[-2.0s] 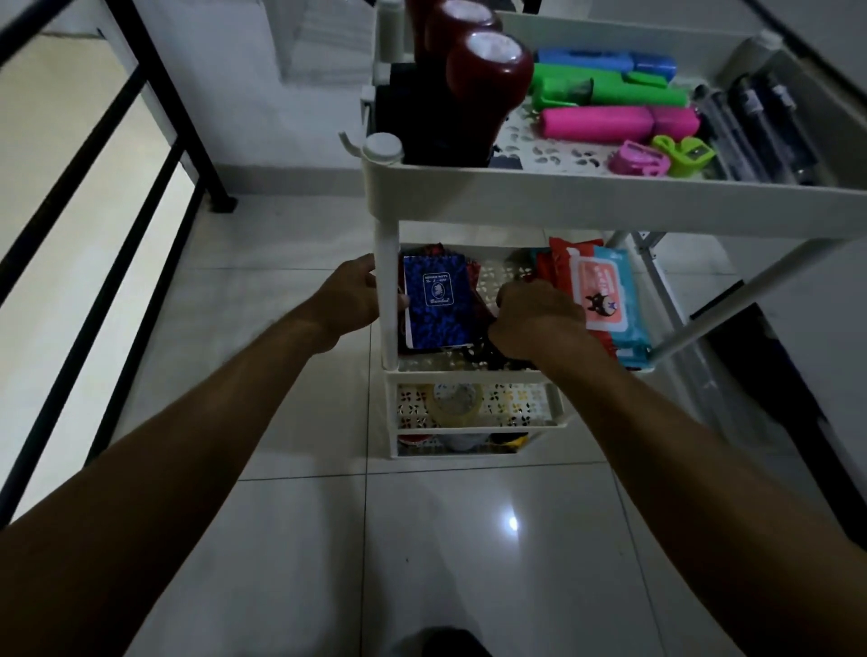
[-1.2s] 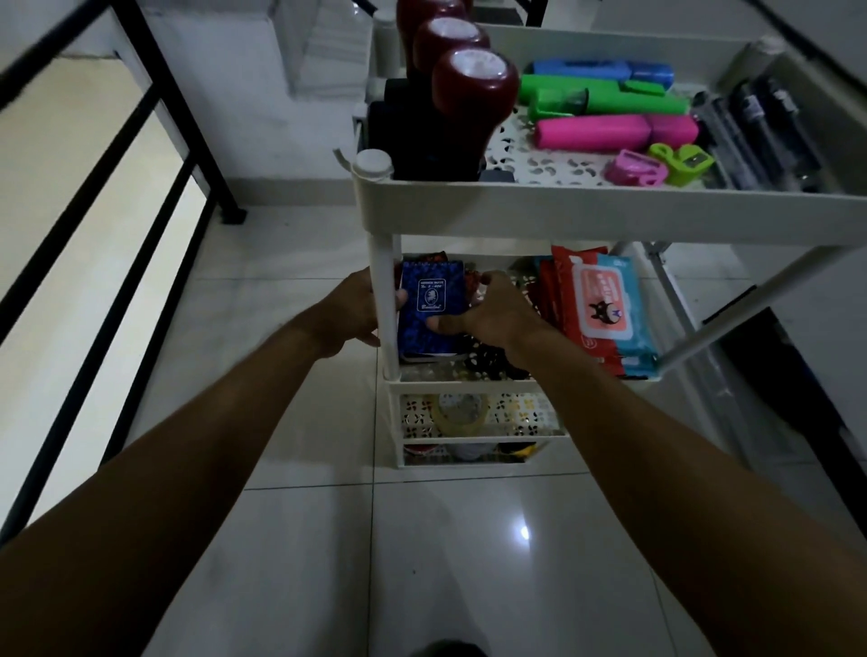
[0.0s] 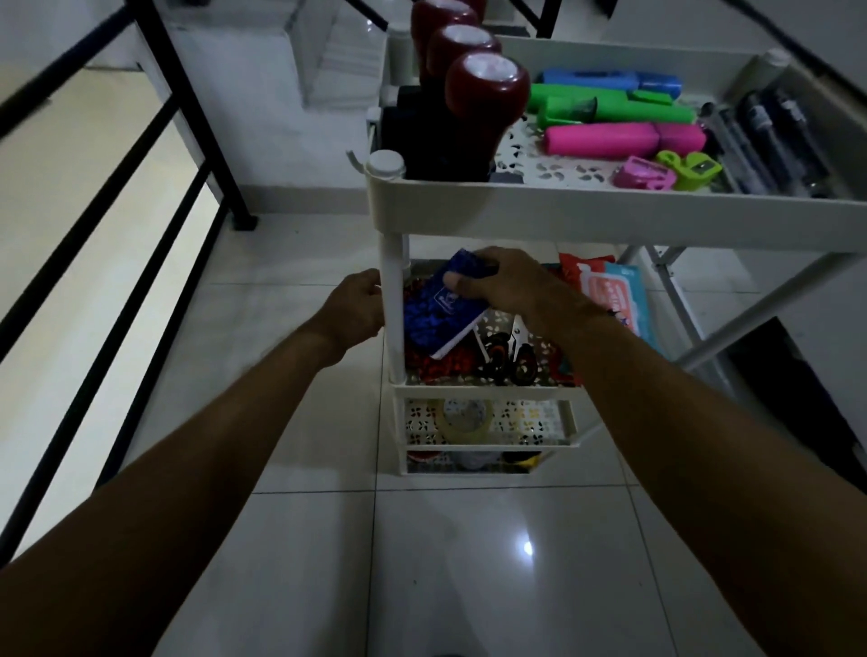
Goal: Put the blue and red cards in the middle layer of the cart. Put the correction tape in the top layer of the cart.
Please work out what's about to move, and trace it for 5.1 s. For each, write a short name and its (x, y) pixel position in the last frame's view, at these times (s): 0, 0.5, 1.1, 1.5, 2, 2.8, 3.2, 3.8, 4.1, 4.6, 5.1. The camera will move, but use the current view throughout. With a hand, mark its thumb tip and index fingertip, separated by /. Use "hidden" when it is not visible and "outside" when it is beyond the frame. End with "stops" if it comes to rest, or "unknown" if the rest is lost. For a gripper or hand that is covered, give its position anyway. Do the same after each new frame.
blue card pack: (444, 306) (452, 314) (444, 325) (436, 317) stops
left hand: (417, 304)/(411, 293) (411, 287)/(408, 293) (416, 278)/(403, 289) (415, 303)/(404, 313) (361, 431)/(350, 372) outside outside outside outside outside outside
right hand: (446, 281)/(464, 264) (470, 316)/(477, 282) (459, 297)/(491, 283) (445, 293)/(454, 272) (449, 431)/(490, 356) outside outside outside outside outside outside

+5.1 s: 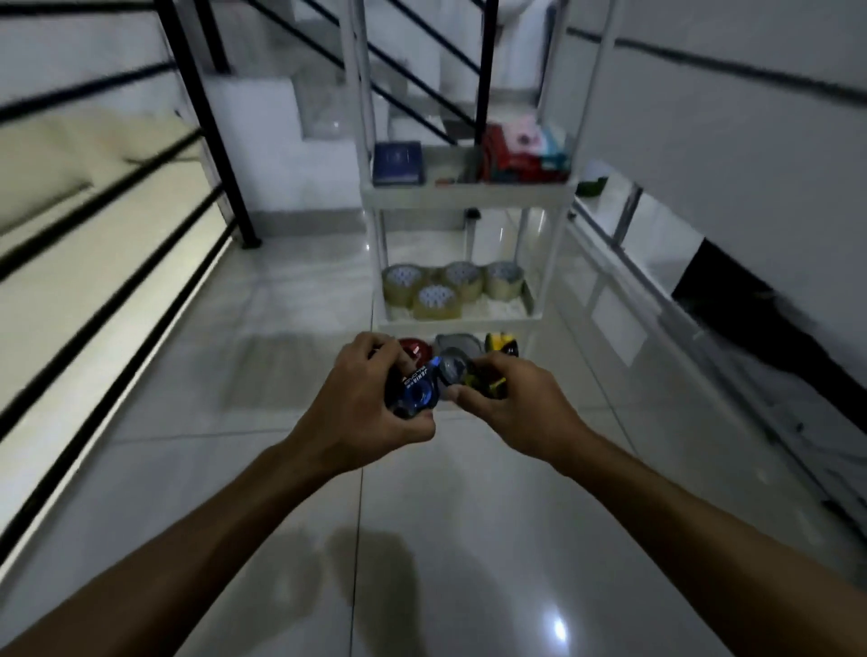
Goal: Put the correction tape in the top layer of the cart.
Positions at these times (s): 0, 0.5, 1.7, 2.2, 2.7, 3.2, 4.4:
black correction tape with red tip: (396, 379) outside outside outside outside outside outside
blue correction tape: (419, 387) outside outside outside outside outside outside
clear grey correction tape: (463, 371) outside outside outside outside stops
left hand: (432, 425)/(413, 378) (411, 14)/outside outside outside outside outside outside
right hand: (451, 389)/(462, 376) (426, 9)/outside outside outside outside outside outside

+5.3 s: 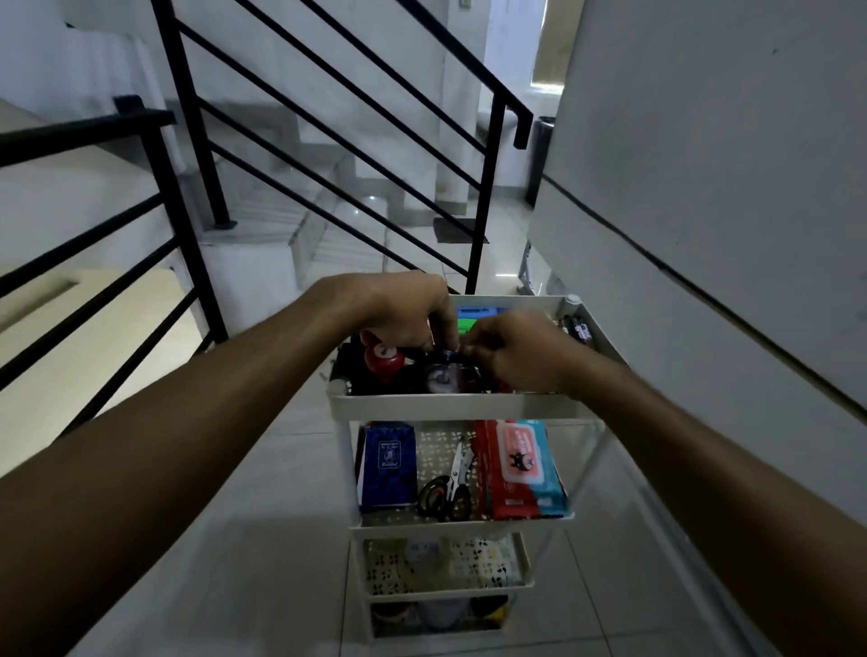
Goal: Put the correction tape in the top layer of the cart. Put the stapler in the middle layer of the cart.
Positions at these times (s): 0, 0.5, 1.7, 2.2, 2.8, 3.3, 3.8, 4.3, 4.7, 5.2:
blue correction tape: (442, 339) hidden hidden hidden hidden hidden hidden hidden hidden (430, 352)
bunch of blue and green staplers: hidden hidden outside outside outside outside outside outside outside (479, 467)
left hand: (424, 346)/(460, 349) (462, 368)/(449, 304) outside outside outside outside outside outside outside/(448, 656) (432, 482)/(449, 461)
right hand: (470, 350)/(459, 345) (450, 380)/(467, 317) outside outside outside outside outside outside outside/(496, 652) (461, 445)/(479, 426)

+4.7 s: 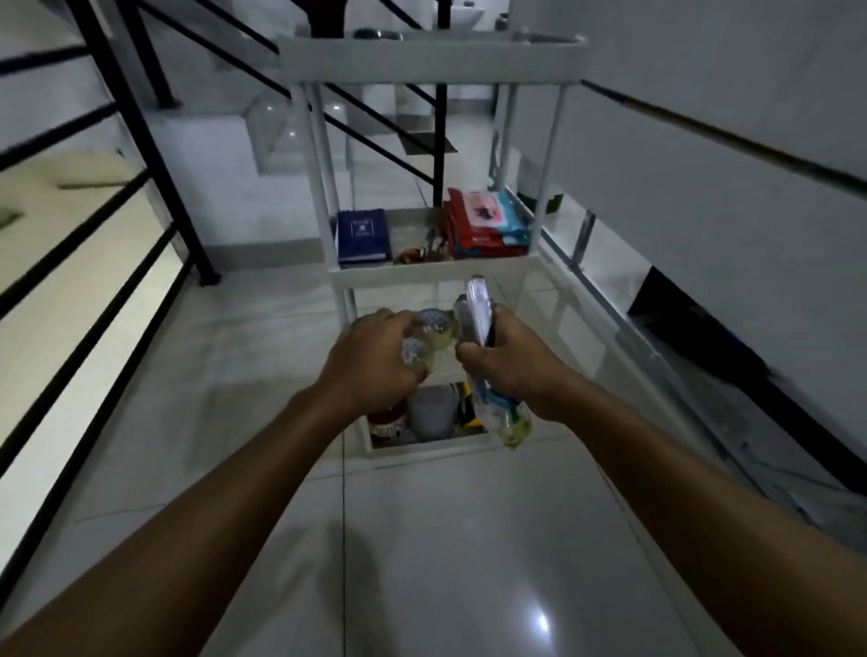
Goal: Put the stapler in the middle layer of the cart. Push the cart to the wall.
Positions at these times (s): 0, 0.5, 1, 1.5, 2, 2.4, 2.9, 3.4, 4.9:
bunch of blue and green staplers: (489, 363) (445, 208) (426, 219) (411, 216) (420, 218) (419, 215) (424, 227) stops
left hand: (432, 367)/(425, 320) (401, 214)/(416, 202) (399, 216)/(398, 195) (399, 214)/(403, 203) (416, 244)/(417, 235) (424, 250)/(422, 225) (428, 196)/(431, 174) (418, 160)/(392, 129) (350, 218)/(346, 194)
right hand: (456, 347)/(467, 313) (427, 190)/(443, 181) (410, 219)/(426, 188) (405, 219)/(411, 214) (422, 237)/(415, 223) (420, 234)/(423, 226) (434, 202)/(430, 172) (464, 141)/(472, 101) (518, 157)/(537, 144)

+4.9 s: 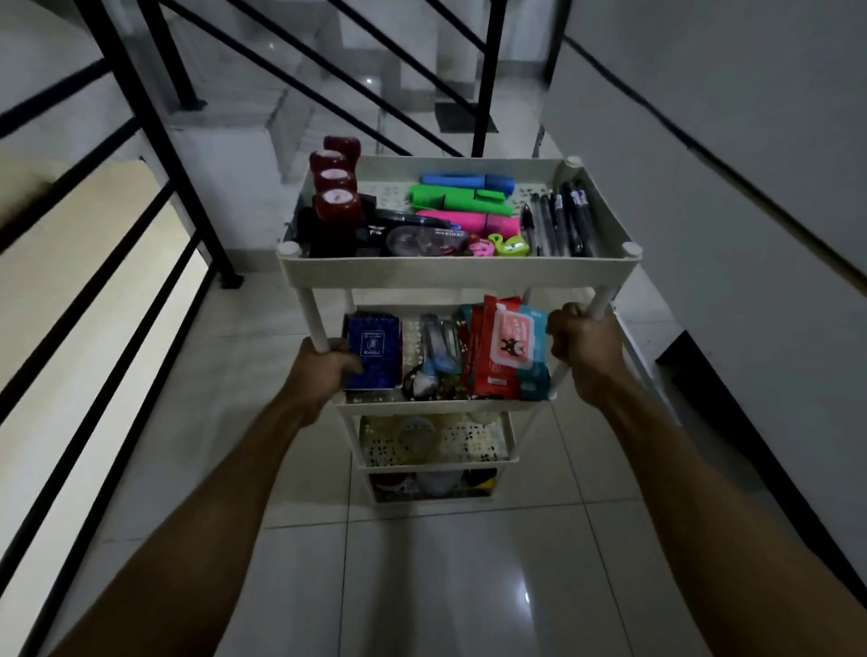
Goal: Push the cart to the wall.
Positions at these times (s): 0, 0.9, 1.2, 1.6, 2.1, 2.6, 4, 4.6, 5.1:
white tiered cart: (447, 352) (445, 355) (445, 359) (445, 356) (445, 357) (445, 357) (438, 411) stops
left hand: (359, 370)/(355, 369) (360, 387)/(334, 372) (361, 375)/(343, 383) (382, 433)/(369, 415) (370, 420)/(378, 403) (374, 433)/(371, 440) (404, 482)/(357, 448) (384, 478)/(383, 482) (382, 494)/(384, 490)
right hand: (549, 324)/(572, 326) (534, 362)/(542, 367) (537, 350)/(541, 360) (499, 396)/(560, 361) (508, 392)/(514, 378) (510, 419)/(514, 408) (481, 460)/(517, 432) (488, 472)/(500, 476) (488, 483)/(495, 486)

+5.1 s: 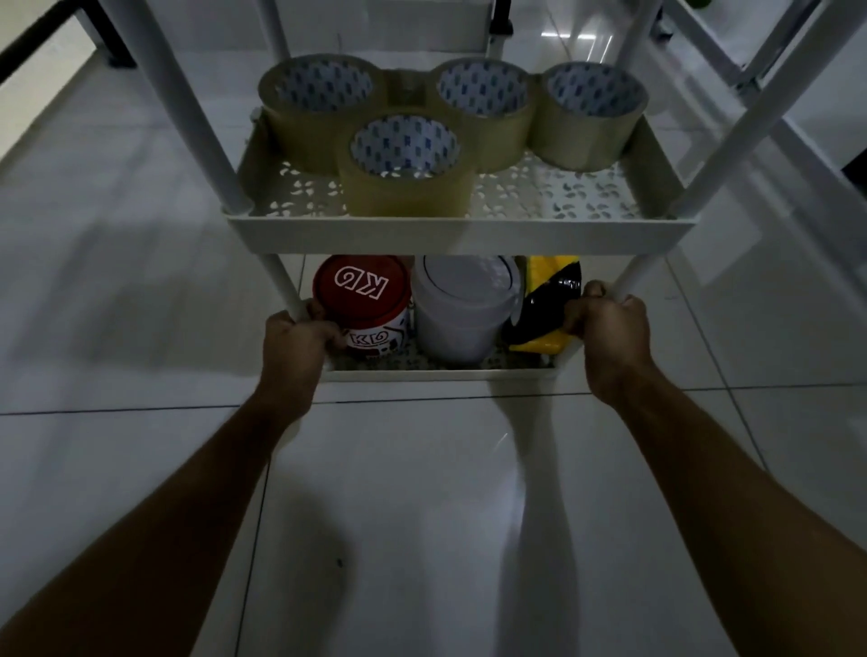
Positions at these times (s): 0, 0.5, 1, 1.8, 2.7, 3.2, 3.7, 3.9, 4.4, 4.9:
white tiered cart: (458, 190) (458, 184) outside outside outside outside outside outside outside outside
left hand: (337, 341)/(339, 330) (352, 345)/(334, 320) (305, 321)/(254, 260) unknown
right hand: (568, 324)/(594, 318) (557, 316)/(578, 308) (599, 360)/(656, 289) unknown

